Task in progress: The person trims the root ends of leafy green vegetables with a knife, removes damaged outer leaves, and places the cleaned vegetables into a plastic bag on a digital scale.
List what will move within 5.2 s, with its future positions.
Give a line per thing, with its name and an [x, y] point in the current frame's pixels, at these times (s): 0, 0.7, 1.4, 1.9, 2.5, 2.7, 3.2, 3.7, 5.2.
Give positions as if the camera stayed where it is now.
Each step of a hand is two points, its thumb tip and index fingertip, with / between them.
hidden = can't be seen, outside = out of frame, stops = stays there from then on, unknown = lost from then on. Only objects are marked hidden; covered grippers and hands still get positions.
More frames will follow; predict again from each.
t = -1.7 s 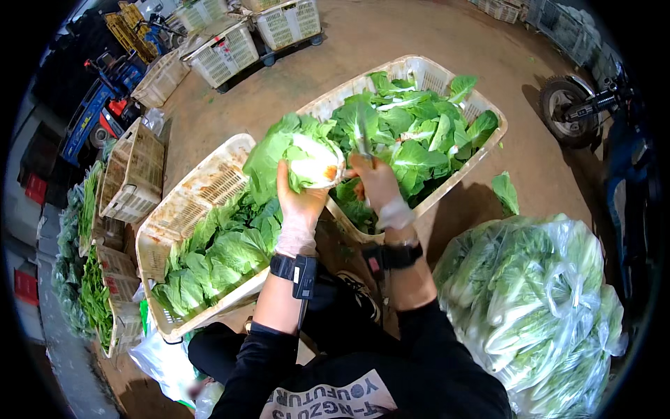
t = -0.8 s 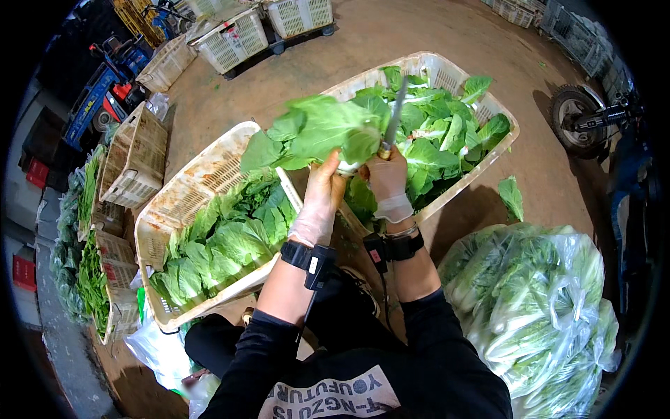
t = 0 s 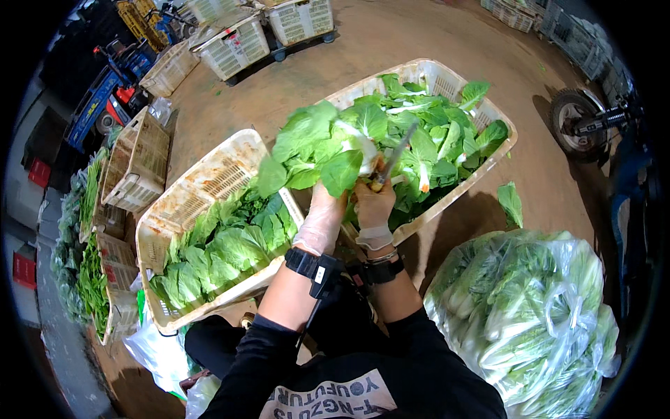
knife with yellow handle: [394, 159] [426, 149] [435, 175] [399, 135] [426, 156] [369, 161] [365, 165] hidden hidden
large leafy napa cabbage: [322, 147] [340, 118] [425, 111] [344, 120] [294, 149] [302, 144] [306, 138] [335, 126] [143, 343]
cabbage leaf with long white stalk: hidden hidden hidden [380, 109] [396, 158] [415, 166] [415, 166] [415, 166] hidden
left hand: [347, 163]/[351, 153] [365, 144]/[370, 135] [376, 154]/[359, 137] [365, 142]/[363, 136] [302, 136]/[321, 127] [316, 134]/[329, 127] [326, 134]/[335, 128] [345, 139]/[350, 133] [168, 370]/[164, 341]
right hand: [355, 179]/[373, 159] [409, 168]/[420, 154] [437, 155]/[431, 160] [380, 158]/[387, 156] [417, 182]/[436, 171] [371, 188]/[379, 178] [358, 184]/[364, 185] [361, 176]/[361, 179] [391, 203]/[406, 202]

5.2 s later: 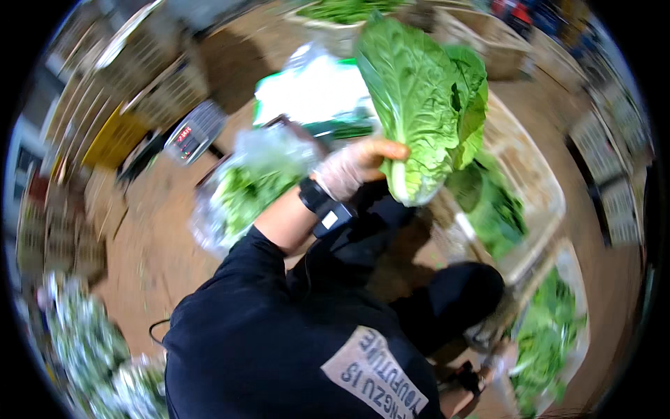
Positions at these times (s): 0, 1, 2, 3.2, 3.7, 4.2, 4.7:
large leafy napa cabbage: [421, 110] [196, 178] [252, 166] [275, 179] [283, 178] [282, 159] [282, 159]
clear plastic bag of cabbages: [254, 186] [205, 167] [181, 128] [199, 121] [220, 108] [368, 98] [368, 98]
left hand: [397, 151]/[423, 141] [218, 191]/[234, 183] [271, 154]/[291, 146] [289, 151]/[286, 152] [285, 168]/[277, 153] [262, 157]/[259, 149] [434, 107]/[431, 116]
right hand: [506, 335]/[504, 346] [256, 110]/[255, 112] [253, 86]/[239, 97] [264, 105]/[256, 119] [263, 103]/[254, 116] [428, 138]/[428, 133] [433, 185]/[427, 180]

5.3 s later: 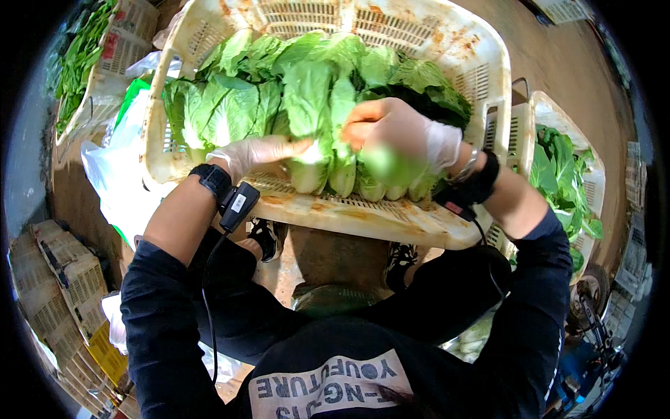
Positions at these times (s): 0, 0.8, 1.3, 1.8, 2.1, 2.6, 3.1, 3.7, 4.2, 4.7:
napa cabbage with brown root end: [308, 126] [301, 117] [301, 30] [316, 79] [314, 81] [269, 90] [220, 92] [343, 68] [372, 66] [408, 90]
slender napa cabbage: [373, 173] [399, 125] [464, 20] [414, 72] [408, 70] hidden hidden hidden hidden hidden
white-stemmed napa cabbage: [342, 136] [351, 113] [377, 12] [362, 78] [363, 73] hidden hidden [423, 122] stops
broad round cabbage leaf: hidden hidden [439, 15] [396, 61] [398, 63] [383, 23] [377, 40] [565, 124] [570, 189] [570, 189]
crinkled green cabbage leaf: hidden hidden hidden hidden hidden hidden hidden hidden [474, 68] [524, 128]
left hand: [307, 140]/[311, 150] [302, 98]/[314, 117] [313, 40]/[319, 49] [332, 88]/[328, 96] [319, 79]/[325, 90] [264, 70]/[286, 80] [235, 100]/[254, 85] [265, 100]/[338, 61] [339, 124]/[383, 80] [362, 96]/[415, 73]
right hand: [352, 147]/[354, 148] [394, 133]/[389, 151] [444, 77]/[437, 67] [367, 122]/[388, 121] [395, 108]/[394, 110] [373, 87]/[361, 90] [339, 134]/[347, 128] [574, 157]/[560, 136] [474, 161]/[453, 146] [492, 153]/[491, 147]

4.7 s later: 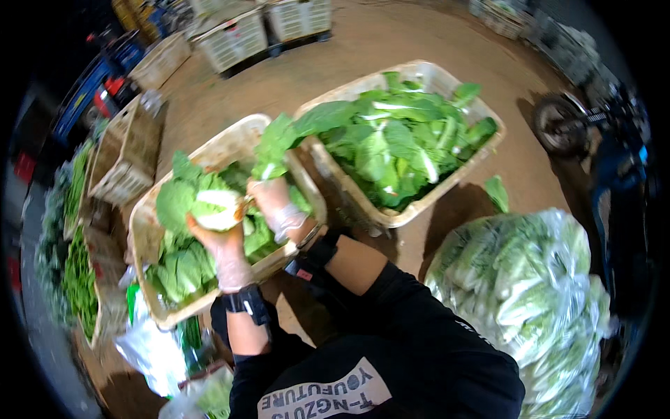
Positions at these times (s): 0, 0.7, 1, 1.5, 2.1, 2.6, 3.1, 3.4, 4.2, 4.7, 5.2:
knife with yellow handle: hidden hidden hidden hidden hidden [379, 195] [387, 154] [381, 161] [367, 168] [372, 170] [401, 169]
napa cabbage with brown root end: [201, 201] [307, 144] [306, 151] [320, 146] [319, 145] [296, 149] [326, 151] [325, 149] [319, 150] [328, 148] [333, 151]
crinkled green cabbage leaf: [274, 149] [383, 116] stops
left hand: [187, 217]/[203, 192] [288, 145]/[307, 137] [293, 149]/[313, 143] [301, 149]/[323, 143] [312, 142]/[329, 135] [296, 148]/[312, 139] [315, 148]/[335, 141] [320, 150]/[336, 142] [316, 152]/[332, 141] [327, 150]/[338, 138] [326, 152]/[341, 140]
right hand: [248, 184]/[247, 182] [387, 171]/[400, 152] [377, 175]/[382, 171] [374, 172]/[383, 153] [389, 214]/[391, 214] [402, 209]/[397, 201] [389, 196]/[394, 185] [380, 197]/[386, 190] [365, 200]/[369, 199] [366, 199]/[368, 205] [393, 177]/[386, 180]

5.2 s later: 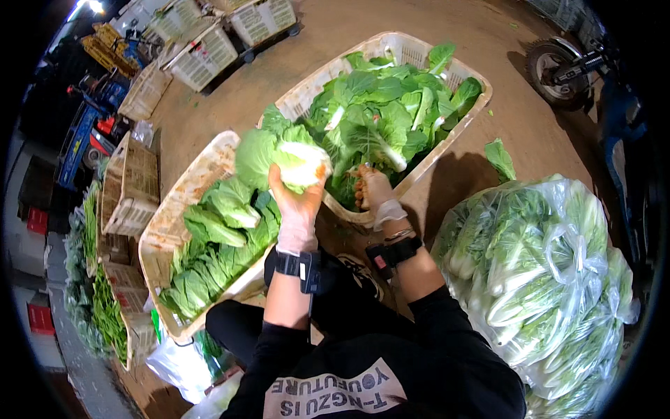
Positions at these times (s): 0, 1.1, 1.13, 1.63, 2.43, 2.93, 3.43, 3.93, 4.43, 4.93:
knife with yellow handle: [367, 157] [181, 268] [175, 280] [190, 402] [173, 370] [175, 377] [194, 379] [193, 231] [242, 142] [228, 174]
napa cabbage with brown root end: [283, 159] outside outside outside [243, 414] [254, 404] [252, 404] [219, 393] stops
slender napa cabbage: [234, 204] [234, 204] [234, 204] [234, 204] [234, 204] [234, 204] [234, 204] [234, 204] [237, 202] [218, 199]
clear plastic bag of cabbages: [218, 398] [218, 398] [218, 398] [218, 398] outside outside outside [212, 397] stops
left hand: [270, 165]/[289, 146] [185, 416]/[176, 405] outside outside [237, 393]/[237, 385] [274, 392]/[251, 397] [271, 392]/[250, 394] outside/[236, 414] [249, 211]/[256, 216] [223, 204]/[235, 204]
right hand: [359, 168]/[353, 173] [204, 295]/[197, 281] [199, 308]/[189, 290] [206, 402]/[194, 396] [200, 383]/[196, 379] [203, 389]/[199, 387] [198, 385]/[199, 383] [190, 253]/[193, 237] [243, 174]/[245, 171] [239, 197]/[246, 182]

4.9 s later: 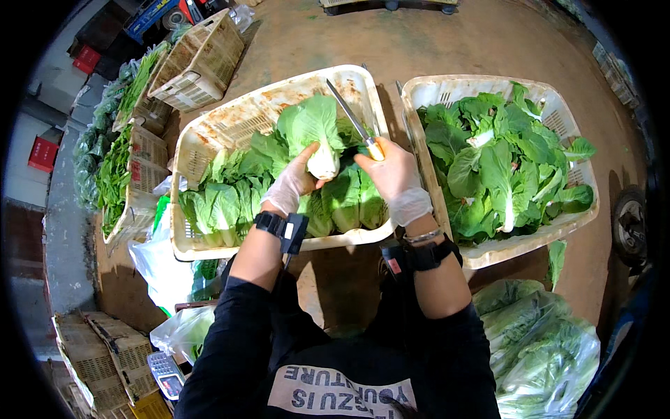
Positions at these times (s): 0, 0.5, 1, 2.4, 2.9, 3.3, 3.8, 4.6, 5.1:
knife with yellow handle: [356, 124] [499, 113] [515, 129] [539, 158] [511, 156] [527, 162] [449, 148] [492, 157] [464, 152]
slender napa cabbage: [314, 136] [374, 101] [460, 61] [505, 113] [478, 131] [460, 136] [395, 152] [391, 162] [391, 162]
white-stemmed napa cabbage: [274, 155] [274, 155] [274, 155] [274, 155] [274, 155] [274, 155] [274, 155] [293, 147] [267, 116]
narrow green cabbage leaf: hidden hidden hidden hidden [507, 105] [516, 128] [518, 167] stops
left hand: [317, 145]/[328, 152] [367, 103]/[390, 113] [474, 97]/[470, 94] [475, 142]/[484, 138] [457, 143]/[470, 131] [449, 137]/[457, 133] [408, 151]/[414, 146] [317, 171]/[278, 166] [269, 148]/[287, 124]
right hand: [356, 160]/[370, 146] [469, 135]/[469, 135] [483, 157]/[484, 155] [504, 177]/[507, 165] [496, 183]/[489, 185] [495, 179]/[494, 181] [456, 179]/[459, 165] [479, 191]/[479, 179] [437, 201]/[433, 201]

